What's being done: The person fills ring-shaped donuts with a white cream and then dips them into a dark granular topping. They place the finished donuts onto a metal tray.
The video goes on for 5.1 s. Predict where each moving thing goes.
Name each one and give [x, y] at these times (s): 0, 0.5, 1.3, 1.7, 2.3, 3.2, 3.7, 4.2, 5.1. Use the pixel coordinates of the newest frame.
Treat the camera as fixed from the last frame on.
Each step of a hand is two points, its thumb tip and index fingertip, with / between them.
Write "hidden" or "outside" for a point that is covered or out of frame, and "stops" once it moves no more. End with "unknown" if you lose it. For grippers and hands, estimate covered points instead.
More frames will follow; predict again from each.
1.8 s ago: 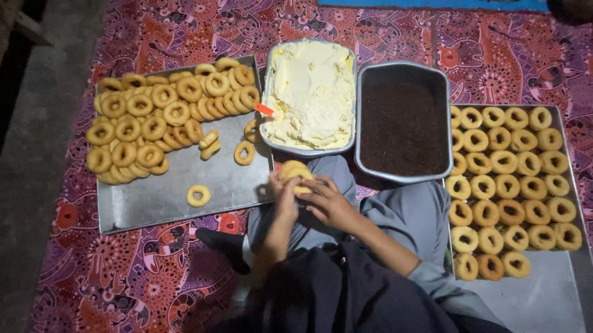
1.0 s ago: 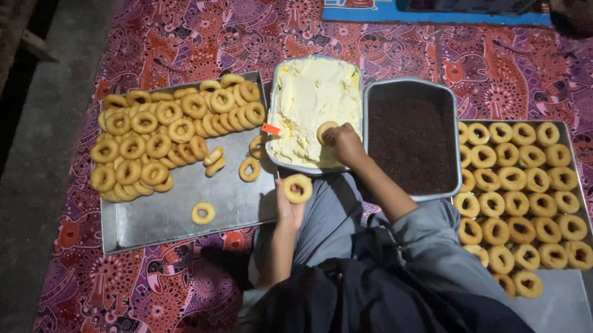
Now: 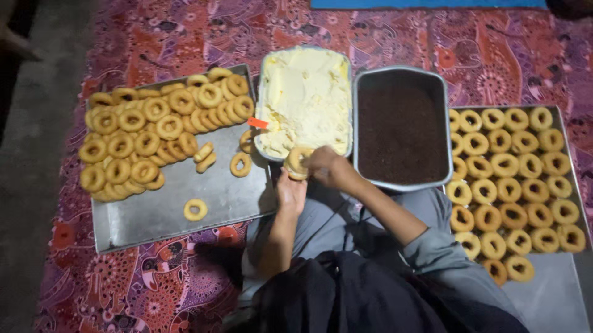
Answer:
pale ring donut: [299, 158] [400, 159] [387, 148] [531, 224] [533, 259] stops
pale ring donut: [296, 171] [366, 156] [387, 155] [533, 230] hidden hidden hidden hidden hidden
golden ring donut: [240, 165] [240, 165] [240, 165] [240, 165] [240, 165] [254, 172] [313, 188] [304, 129] [297, 156]
golden ring donut: [247, 141] hidden hidden hidden hidden hidden [308, 194] [288, 178] [292, 173]
left hand: [282, 168]/[293, 158] [356, 154]/[362, 152] [380, 145]/[393, 142] [352, 164]/[350, 158] [229, 191]/[228, 193] [252, 167]/[239, 169] [289, 188]/[299, 181] [262, 169]/[281, 164] [278, 169]/[292, 160]
right hand: [317, 173]/[311, 162] [398, 167]/[397, 160] [411, 156]/[419, 143] [544, 232]/[547, 231] [557, 249]/[579, 271] [360, 198]/[352, 182] [324, 196]/[326, 184] [307, 146]/[298, 136] [310, 168]/[309, 159]

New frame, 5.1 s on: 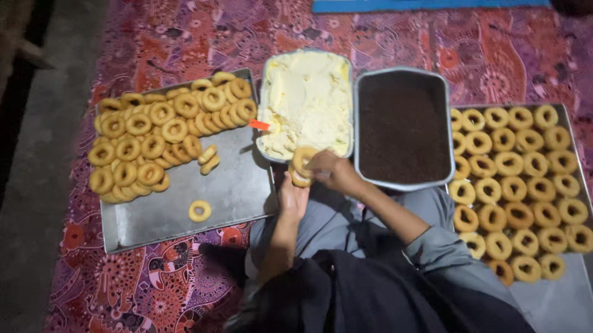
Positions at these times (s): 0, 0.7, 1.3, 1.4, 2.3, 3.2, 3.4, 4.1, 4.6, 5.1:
golden ring donut: [305, 160] [409, 161] [431, 159] [483, 183] [586, 254] stops
golden ring donut: [300, 176] [382, 146] [424, 165] [475, 190] hidden hidden hidden hidden hidden hidden
pale yellow ring donut: [199, 211] [199, 211] [199, 211] [199, 211] [199, 211] [225, 175] [230, 167] [313, 208] [283, 183] [287, 177]
yellow ring donut: [208, 154] [208, 154] [208, 154] [208, 154] [208, 154] [202, 155] [213, 159] [328, 181] [297, 132] [288, 149]
golden ring donut: [210, 165] [210, 165] [210, 165] [210, 165] [210, 165] [213, 164] [218, 171] [236, 192] stops
left hand: [286, 172]/[300, 163] [378, 144]/[379, 147] [396, 160]/[395, 153] [390, 159]/[394, 151] [282, 188]/[287, 187] [213, 167]/[194, 155] [231, 168]/[220, 165] [297, 199]/[315, 197] [265, 180]/[278, 172] [271, 177]/[283, 166]
right hand: [318, 172]/[317, 163] [425, 157]/[423, 151] [444, 167]/[443, 164] [490, 191]/[486, 186] outside [416, 190]/[418, 181] [365, 192]/[366, 186] [326, 184]/[331, 175] [302, 148]/[294, 138] [296, 161]/[292, 151]

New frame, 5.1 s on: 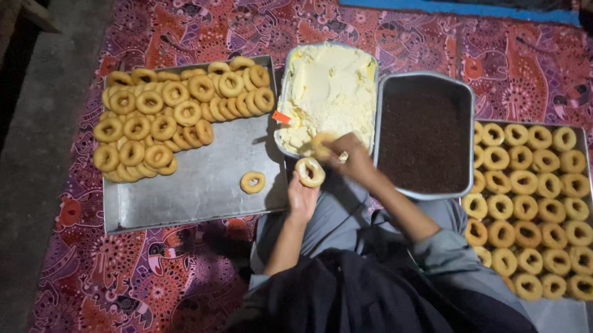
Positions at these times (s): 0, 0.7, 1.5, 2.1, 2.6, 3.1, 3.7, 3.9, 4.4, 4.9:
pale yellow ring donut: [309, 172] [352, 177] [413, 150] [429, 158] hidden hidden hidden hidden hidden hidden
yellow ring donut: [323, 145] [375, 161] [429, 168] [430, 151] [517, 314] [486, 300] [483, 296] stops
golden ring donut: [252, 182] [252, 182] [252, 182] [252, 182] [252, 182] [252, 182] [252, 182] [252, 182] [273, 187] [218, 148]
bunch of ring donuts: [133, 156] [133, 156] [133, 156] [133, 156] [133, 156] [133, 156] [133, 156] [133, 156] [133, 156] [149, 155]
left hand: [296, 171]/[307, 161] [339, 176]/[347, 164] [407, 154]/[405, 153] [415, 152]/[423, 150] [361, 185]/[365, 183] [369, 190]/[371, 189] [364, 199]/[367, 197] [349, 197]/[351, 198] [272, 182]/[263, 173] [121, 150]/[96, 165]
right hand: [328, 158]/[325, 147] [369, 174]/[372, 163] [445, 169]/[440, 161] [443, 158]/[446, 150] [527, 315]/[530, 316] [493, 294]/[492, 297] outside [544, 329]/outside [531, 247]/[564, 240] [486, 200]/[511, 184]

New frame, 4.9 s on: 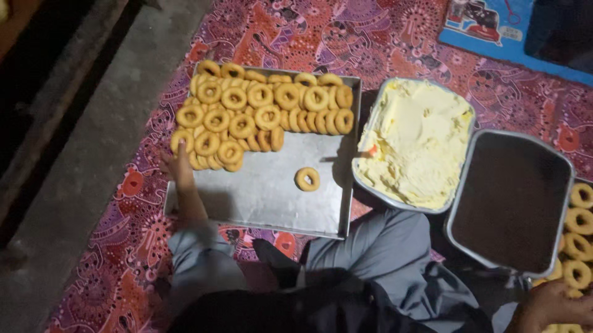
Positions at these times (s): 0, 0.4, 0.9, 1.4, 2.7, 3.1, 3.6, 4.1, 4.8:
bunch of ring donuts: [208, 147] [227, 154] [293, 210] stops
bunch of ring donuts: [230, 123] [230, 123] [222, 118] [252, 137] [298, 170] stops
golden ring donut: hidden hidden hidden hidden hidden [358, 218] [363, 207] [367, 202] [379, 213]
golden ring donut: hidden hidden hidden hidden hidden [391, 234] [429, 176] [433, 183] [437, 205]
left hand: [184, 138]/[158, 146] [222, 139]/[201, 130] [194, 119]/[166, 121] [243, 138]/[235, 134] [266, 159]/[261, 157] [357, 223]/[359, 213] [343, 197]/[360, 195] [348, 195]/[365, 191] [365, 207]/[377, 198]
right hand: [564, 283]/outside [525, 247]/[550, 239] [522, 244]/[541, 235] [491, 240]/[504, 231] [447, 224]/[453, 217] [387, 224]/[388, 212] [413, 183]/[416, 173] [407, 195]/[409, 186] [409, 212]/[414, 206]

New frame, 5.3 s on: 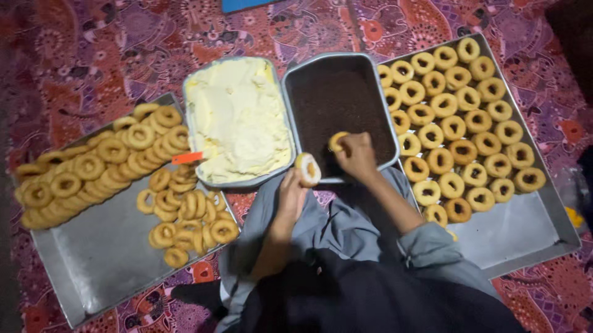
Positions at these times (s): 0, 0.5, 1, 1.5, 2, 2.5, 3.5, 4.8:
golden ring donut: [308, 169] [330, 140] [377, 152] [478, 258] hidden hidden hidden hidden
golden ring donut: [339, 142] [352, 137] [381, 144] [479, 252] [456, 264] stops
browned ring donut: hidden hidden hidden hidden hidden hidden [246, 224] [247, 192]
golden ring donut: hidden hidden hidden hidden hidden hidden [268, 211] [249, 153]
left hand: [297, 168]/[305, 160] [323, 140]/[330, 139] [345, 147]/[338, 138] [282, 181]/[282, 174] [216, 218]/[205, 219] [238, 223]/[227, 212] [228, 228]/[232, 211] [227, 196]/[239, 182]
right hand: [339, 150]/[340, 143] [360, 142]/[361, 132] [390, 149]/[390, 145] [480, 252]/[480, 241] [459, 256]/[465, 240] [298, 229]/[294, 213] [268, 225]/[270, 203] [250, 163]/[246, 155]

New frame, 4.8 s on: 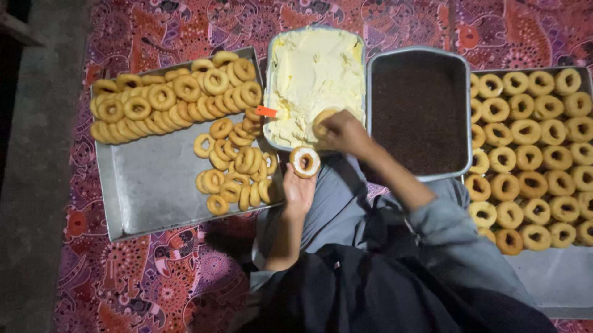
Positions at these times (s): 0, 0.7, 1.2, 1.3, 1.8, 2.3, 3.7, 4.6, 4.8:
browned ring donut: [305, 162] [394, 134] [398, 137] [398, 139] [536, 254] hidden hidden hidden hidden
golden ring donut: [325, 123] [437, 131] [423, 124] [413, 129] [555, 251] [513, 257] [513, 257] [513, 257] hidden
golden ring donut: hidden hidden hidden hidden hidden hidden [302, 152] [311, 124] [296, 144]
left hand: [286, 161]/[300, 151] [391, 143]/[387, 140] [386, 134]/[395, 128] [389, 134]/[397, 127] [381, 156]/[375, 137] [257, 198]/[249, 194] [289, 168]/[289, 156] [280, 152]/[292, 141] [279, 152]/[292, 141]
right hand: [324, 134]/[321, 125] [429, 139]/[432, 131] [418, 136]/[428, 123] [421, 131]/[438, 117] [545, 243]/[545, 241] [522, 248]/[548, 252] [305, 163]/[308, 159] [312, 138]/[310, 128] [311, 151]/[306, 142]

